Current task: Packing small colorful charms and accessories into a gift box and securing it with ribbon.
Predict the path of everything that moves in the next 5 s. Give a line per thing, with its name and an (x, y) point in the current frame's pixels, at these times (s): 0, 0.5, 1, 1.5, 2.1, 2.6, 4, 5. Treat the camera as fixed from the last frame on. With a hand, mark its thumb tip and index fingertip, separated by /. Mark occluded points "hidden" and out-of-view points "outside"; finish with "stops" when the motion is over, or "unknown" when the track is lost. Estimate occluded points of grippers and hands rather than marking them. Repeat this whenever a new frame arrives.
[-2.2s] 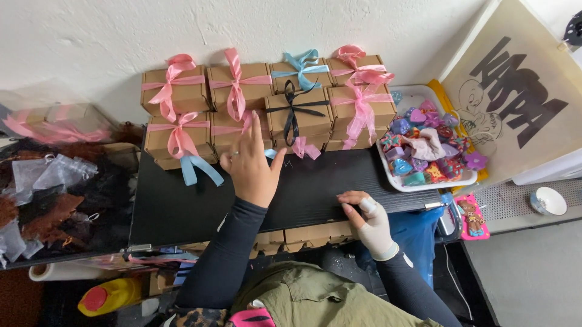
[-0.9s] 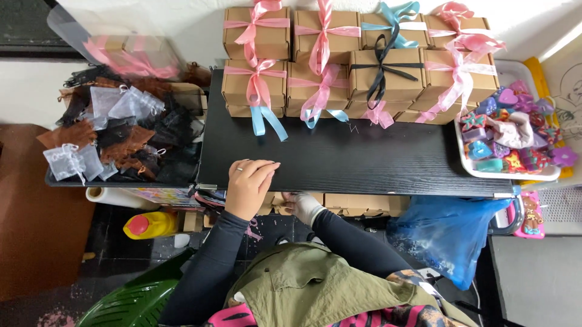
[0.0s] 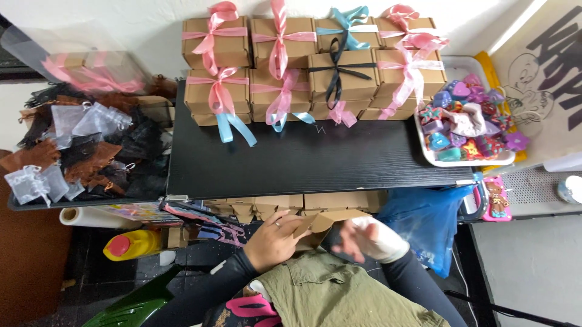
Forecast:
open cardboard gift box: (320, 227) (304, 144) (308, 140) stops
blue plastic bag: (425, 221) (425, 221) (416, 216) (417, 210) (421, 211) (414, 209) (426, 210) (432, 210)
clump of blue, black and white shredded paper: hidden hidden hidden (370, 227) (368, 216) (374, 216) (381, 216) (385, 227)
left hand: (296, 244)/(306, 230) (295, 164)/(298, 151) (340, 219)/(339, 216) (361, 233)/(361, 226) (366, 226)/(363, 199) (364, 226)/(353, 220) (361, 228)/(364, 225) (372, 209)/(381, 220)
right hand: (373, 226)/(350, 234) (432, 206)/(455, 205) (391, 216)/(383, 218) (374, 208)/(367, 203) (368, 218)/(374, 211) (404, 212)/(398, 206) (402, 213)/(397, 201) (403, 201)/(398, 222)

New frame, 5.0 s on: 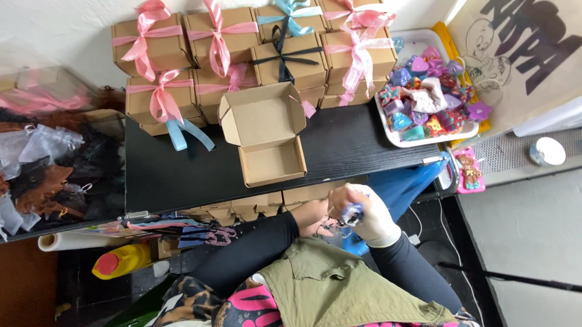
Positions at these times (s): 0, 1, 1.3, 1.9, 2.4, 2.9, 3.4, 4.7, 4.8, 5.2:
clump of blue, black and white shredded paper: (346, 216) (281, 168) (245, 140) (240, 152) (247, 155) (248, 151) (249, 152) (260, 144) stops
pale pink wiping cloth: (426, 96) (426, 96) (426, 96) (426, 96) (426, 96) (426, 96) (426, 96) (432, 97) (435, 96) (432, 108)
left hand: (336, 199)/(348, 208) (270, 179)/(283, 177) (256, 145)/(243, 114) (244, 176)/(235, 166) (249, 181)/(230, 171) (254, 177)/(238, 169) (254, 172)/(236, 160) (260, 177)/(256, 158) (259, 175)/(253, 152) (254, 170)/(246, 147)
right hand: (352, 190)/(349, 212) (280, 162)/(270, 130) (277, 161)/(287, 129) (255, 183)/(256, 157) (263, 187)/(270, 153) (261, 190)/(267, 162) (266, 186)/(275, 160) (410, 93)/(430, 90) (424, 91)/(434, 90) (412, 106)/(413, 98)

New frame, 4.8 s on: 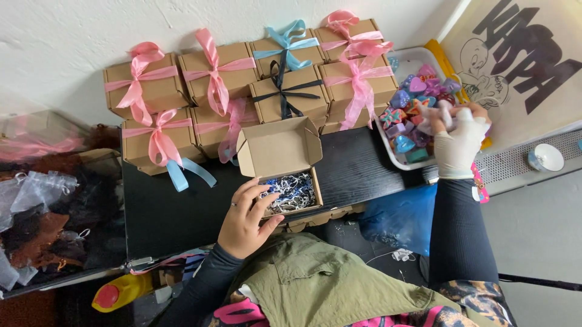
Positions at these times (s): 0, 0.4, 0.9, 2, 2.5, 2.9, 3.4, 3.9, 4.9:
pale pink wiping cloth: (444, 115) (444, 130) hidden (343, 200) (330, 202) (314, 208) (328, 205) (338, 210) (353, 224)
pink and teal angel charm: (392, 117) (392, 117) (391, 121) (313, 200) (306, 210) (302, 201) (312, 220) (315, 221) (320, 228)
left hand: (283, 217)/(277, 195) (279, 213)/(270, 191) (276, 211)/(267, 192) (322, 230)/(312, 182) (316, 229)/(307, 189) (315, 224)/(300, 187) (308, 225)/(305, 195) (317, 236)/(316, 205) (314, 233)/(316, 213)
right hand: (437, 117)/(447, 117) (428, 135)/(429, 128) (381, 136)/(403, 116) (320, 208)/(330, 198) (333, 218)/(341, 197) (315, 220)/(312, 208) (329, 234)/(319, 209) (325, 230)/(326, 217) (338, 250)/(335, 235)

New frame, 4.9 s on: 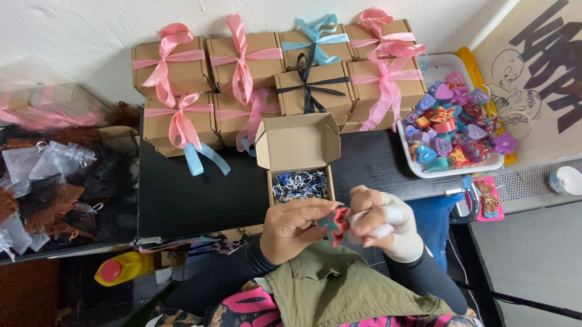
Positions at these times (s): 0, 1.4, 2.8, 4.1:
pale pink wiping cloth: (371, 225) (368, 202) (347, 217) (474, 137)
pink and teal angel charm: (334, 225) (319, 226) (325, 231) (239, 194)
left hand: (328, 230)/(333, 210) (318, 226)/(312, 215) (318, 234)/(326, 202) (256, 208)/(233, 186)
right hand: (353, 249)/(352, 234) (358, 212)/(355, 199) (336, 233)/(332, 220) (444, 134)/(462, 132)

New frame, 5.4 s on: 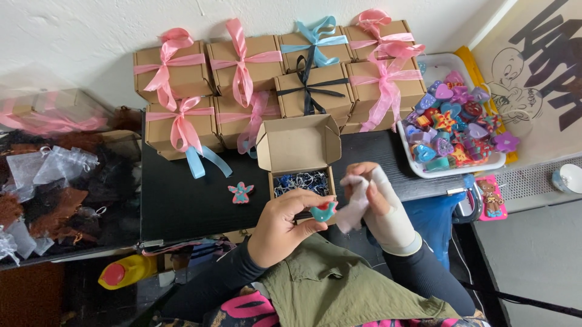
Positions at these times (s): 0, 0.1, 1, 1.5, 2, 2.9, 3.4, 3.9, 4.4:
pale pink wiping cloth: (353, 203) (352, 195) (352, 213) (347, 221) (323, 208) (335, 240) (401, 205) hidden hidden
teal and pink bird charm: (323, 212) (327, 216) (325, 206) (321, 207) (329, 198) (334, 227) (237, 196) (210, 200) (212, 198)
left hand: (329, 226)/(329, 198) (327, 229)/(330, 204) (322, 219)/(323, 188) (323, 227)/(326, 191) (329, 222)/(325, 191) (326, 230)/(338, 217) (245, 204)/(227, 181) (221, 206)/(198, 189) (226, 204)/(200, 184)
right hand: (367, 188)/(349, 177) (367, 193)/(359, 169) (325, 222)/(342, 203) (328, 225)/(338, 209) (329, 216)/(339, 212) (333, 227)/(317, 214) (398, 196)/(408, 211) (431, 115)/(433, 107) (419, 125)/(427, 117)

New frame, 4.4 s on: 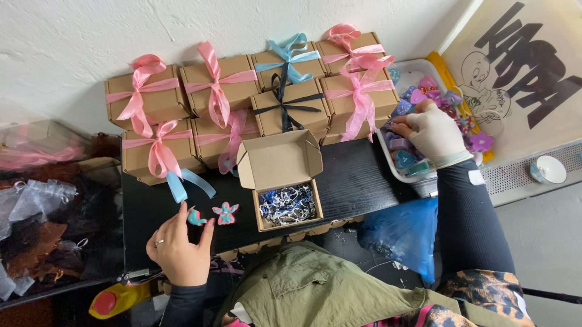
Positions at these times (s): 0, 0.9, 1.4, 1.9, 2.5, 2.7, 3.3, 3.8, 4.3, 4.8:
pale pink wiping cloth: hidden hidden hidden hidden (304, 215) (303, 224) (305, 241) (306, 227) (316, 255) (360, 184)
purple heart charm: (417, 96) (416, 96) (377, 151) (304, 251) (297, 236) (294, 240) (273, 226) (309, 246) (287, 251) (147, 227)
left hand: (212, 222)/(185, 204) (211, 220)/(184, 204) (209, 224)/(162, 211) (306, 254)/(311, 235) (299, 243)/(289, 207) (296, 249)/(284, 198) (284, 235)/(280, 206) (316, 250)/(324, 235) (303, 261)/(300, 230) (165, 229)/(149, 217)
right hand: (394, 129)/(401, 121) (425, 120)/(409, 90) (427, 104)/(442, 74) (333, 258)/(299, 234) (315, 230)/(302, 204) (311, 244)/(302, 224) (311, 247)/(313, 242) (332, 244)/(301, 216) (316, 240)/(288, 212) (359, 193)/(369, 181)

